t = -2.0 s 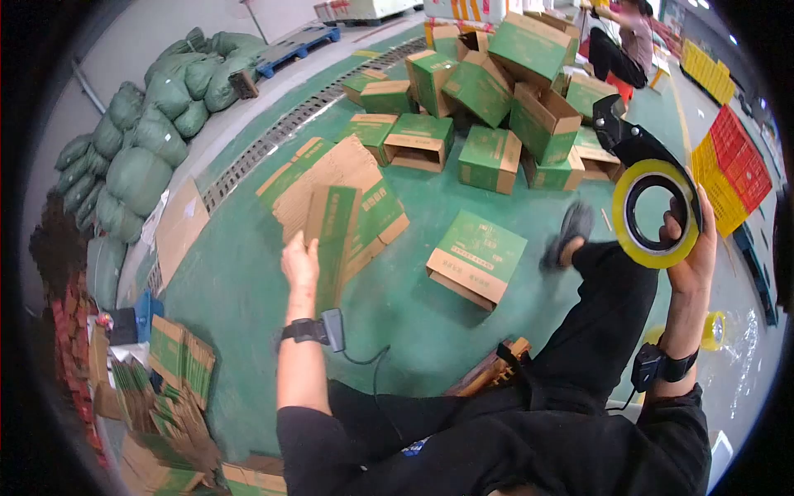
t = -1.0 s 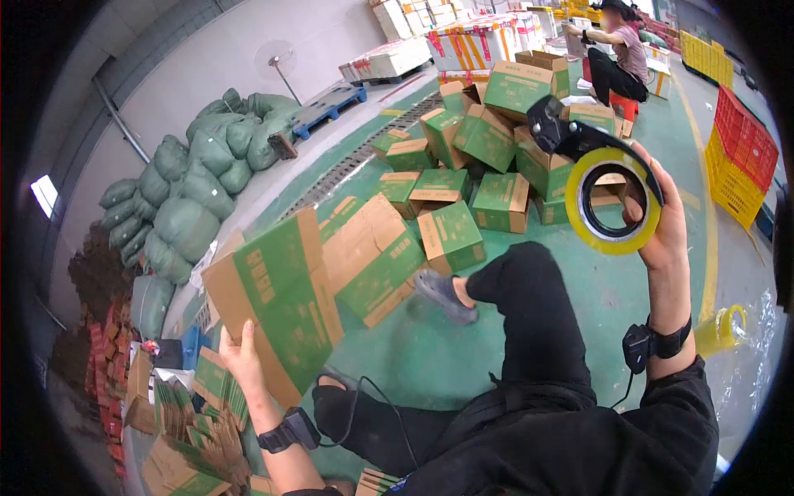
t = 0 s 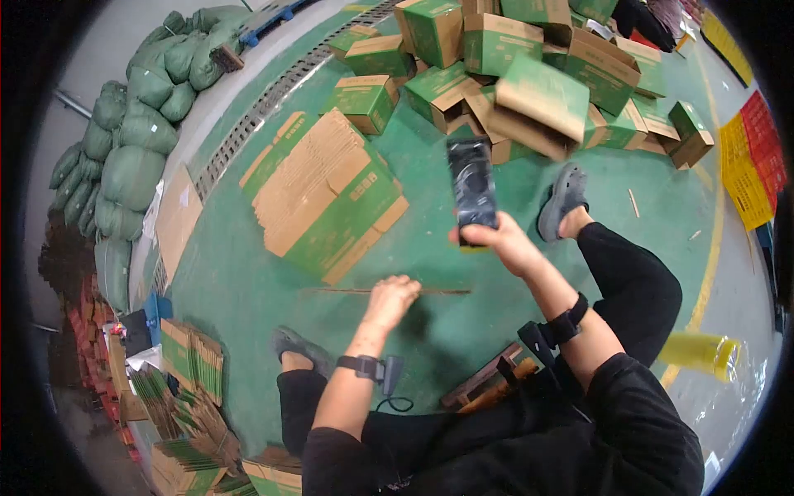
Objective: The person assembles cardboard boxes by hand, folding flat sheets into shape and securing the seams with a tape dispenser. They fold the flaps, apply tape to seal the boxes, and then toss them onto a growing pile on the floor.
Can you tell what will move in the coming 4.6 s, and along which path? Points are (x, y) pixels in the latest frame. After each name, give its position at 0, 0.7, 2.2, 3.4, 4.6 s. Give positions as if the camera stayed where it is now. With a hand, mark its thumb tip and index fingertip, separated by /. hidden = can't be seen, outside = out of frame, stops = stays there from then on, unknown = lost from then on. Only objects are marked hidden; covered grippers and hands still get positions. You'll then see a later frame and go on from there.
black tape dispenser with yellow tape roll: (471, 192) (448, 234) (451, 266) (425, 245) (411, 277)
green and brown cardboard box: (391, 291) (387, 292) (391, 319) (382, 300) (391, 308)
left hand: (412, 294)/(411, 289) (422, 294)/(414, 287) (403, 323)/(393, 313) (342, 311)/(325, 310) (366, 310)/(349, 298)
right hand: (470, 232)/(464, 221) (435, 281)/(461, 257) (438, 321)/(459, 290) (442, 281)/(447, 254) (421, 268)/(402, 261)

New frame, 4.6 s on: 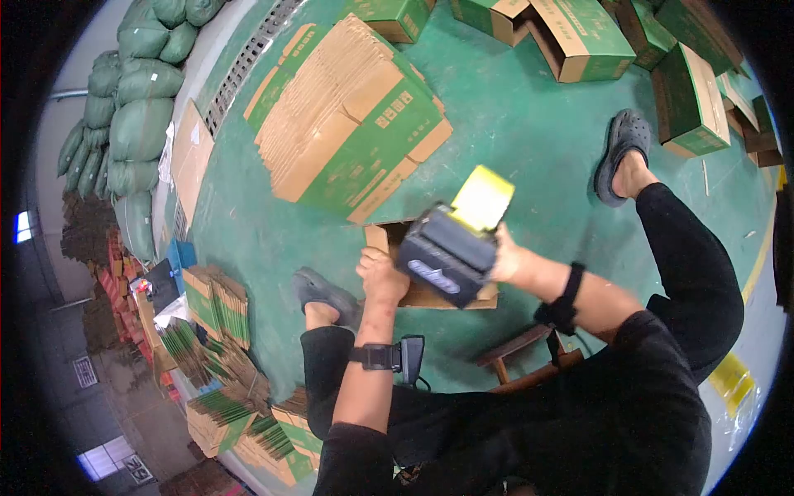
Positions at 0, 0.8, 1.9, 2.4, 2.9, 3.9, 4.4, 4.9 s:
black tape dispenser with yellow tape roll: (457, 242) (440, 205) (318, 256) (358, 280) (504, 258) (686, 156) (577, 161) (515, 156)
green and brown cardboard box: (428, 270) (448, 265) (481, 220) (477, 247) (481, 229) hidden (624, 0) (624, 0)
left hand: (398, 265)/(378, 248) (379, 293)/(366, 286) (454, 292)/(428, 263) (426, 288)/(411, 263) (457, 299)/(440, 284) unknown
right hand: (470, 229)/(446, 221) (461, 241)/(442, 229) (354, 270)/(312, 250) (323, 274)/(330, 261) (536, 276)/(519, 246) (719, 143)/(705, 126) (625, 165)/(583, 156) (517, 244)/(540, 205)

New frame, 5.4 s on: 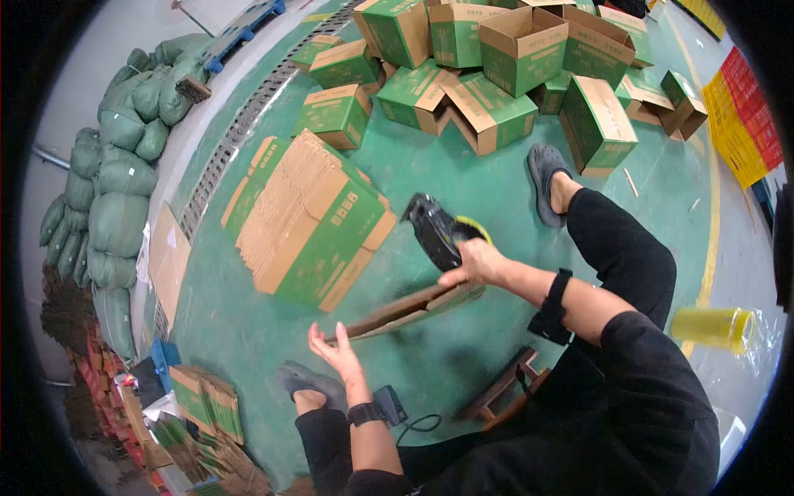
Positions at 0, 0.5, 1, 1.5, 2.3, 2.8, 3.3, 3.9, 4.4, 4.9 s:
black tape dispenser with yellow tape roll: (443, 232) (402, 239) (379, 271) (407, 260) (409, 279) (402, 268) (320, 333) (437, 318) (528, 282) (507, 190)
green and brown cardboard box: (403, 311) (412, 324) (418, 320) (418, 328) (425, 313) (421, 311) (423, 310) (433, 304) (438, 312) (463, 50)
left hand: (341, 326)/(318, 324) (362, 333)/(356, 329) (452, 336)/(406, 310) (370, 343)/(354, 334) (350, 312)/(356, 323) (427, 351)/(406, 321) (426, 351)/(406, 328) (429, 352)/(410, 334) (383, 289)/(361, 299) outside
right hand: (441, 288)/(459, 258) (418, 287)/(421, 260) (407, 294)/(400, 277) (424, 299)/(419, 278) (426, 304)/(416, 295) (420, 295)/(407, 282) (298, 341)/(304, 321) (456, 322)/(442, 302) (539, 289)/(525, 278) (542, 171)/(527, 168)

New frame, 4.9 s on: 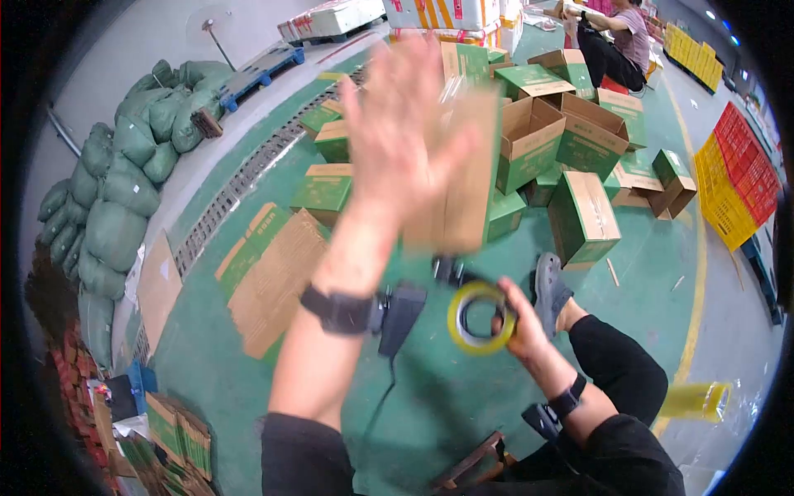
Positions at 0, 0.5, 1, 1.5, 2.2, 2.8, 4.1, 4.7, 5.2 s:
black tape dispenser with yellow tape roll: (478, 306) (457, 292) (415, 328) (414, 330) (348, 385) (388, 366) (307, 412) (342, 400) (336, 403)
green and brown cardboard box: (452, 171) (518, 48) stops
green and brown cardboard box: hidden hidden (369, 410) (371, 400) (391, 411) (385, 414) (355, 415) (413, 405) (390, 408)
left hand: (473, 129)/(438, 49) (306, 327)/(277, 301) (363, 423)/(364, 416) (320, 403)/(294, 394) (377, 409)/(360, 394) (349, 430)/(338, 424) (390, 434)/(376, 416) (416, 423)/(403, 404) (410, 423)/(390, 400)
right hand: (512, 291)/(500, 284) (501, 289)/(464, 295) (417, 382)/(429, 355) (413, 381)/(433, 354) (370, 393)/(368, 383) (404, 391)/(388, 375) (282, 414)/(290, 401) (350, 406)/(341, 386) (308, 403)/(312, 388)

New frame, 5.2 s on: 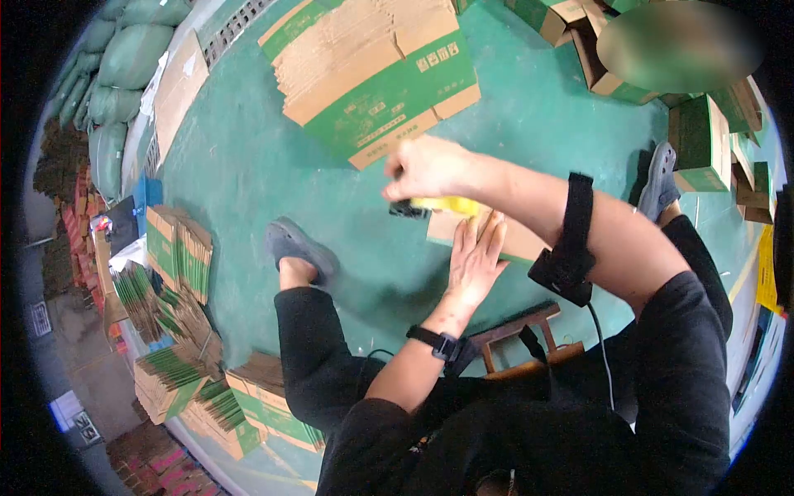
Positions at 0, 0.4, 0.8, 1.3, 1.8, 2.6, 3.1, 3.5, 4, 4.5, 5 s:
black tape dispenser with yellow tape roll: (432, 205) (541, 210) (603, 253) (575, 265) (707, 119) (611, 116) (571, 189) (552, 165) (487, 189) (518, 163) (515, 155)
green and brown cardboard box: (490, 233) (497, 219) (522, 220) (488, 224) hidden hidden hidden hidden hidden hidden hidden
green and brown cardboard box: hidden hidden hidden hidden hidden (485, 213) (483, 240) (479, 249) (503, 244) (483, 241) (490, 229)
left hand: (505, 262)/(501, 221) (499, 266)/(500, 228) (490, 181)/(455, 160) (467, 170)/(433, 164) unknown
right hand: (389, 197)/(395, 174) (553, 203)/(539, 186) (627, 278)/(615, 249) (566, 259)/(561, 244) (741, 125)/(718, 98) (587, 183)/(610, 165) (558, 248)/(564, 221) (550, 230)/(566, 211) (521, 210)/(517, 197) (514, 214)/(530, 189) (516, 213)/(515, 186)

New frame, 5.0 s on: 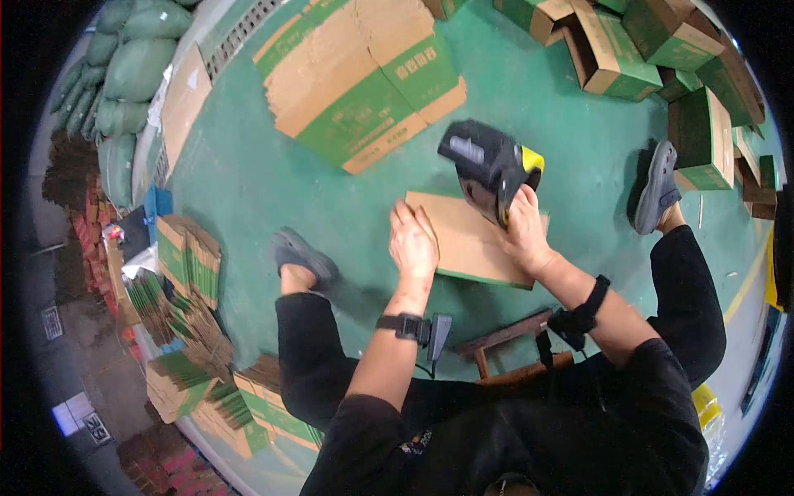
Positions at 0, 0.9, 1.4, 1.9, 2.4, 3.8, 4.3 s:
black tape dispenser with yellow tape roll: (491, 166) (351, 219) (419, 239) (624, 264) (586, 207) (534, 212) (527, 220)
green and brown cardboard box: (474, 239) (508, 215) (517, 215) (469, 227) (467, 111) outside outside
left hand: (421, 210)/(400, 200) (479, 282)/(470, 244) (482, 280)/(476, 245) (455, 189)/(410, 180) (568, 14)/outside (433, 272)/(429, 256) (394, 275)/(372, 252)
right hand: (494, 224)/(493, 197) (320, 218)/(329, 194) (417, 242)/(414, 215) (642, 283)/(631, 261) (601, 179)/(590, 163) (516, 288)/(538, 246) (527, 280)/(545, 255)

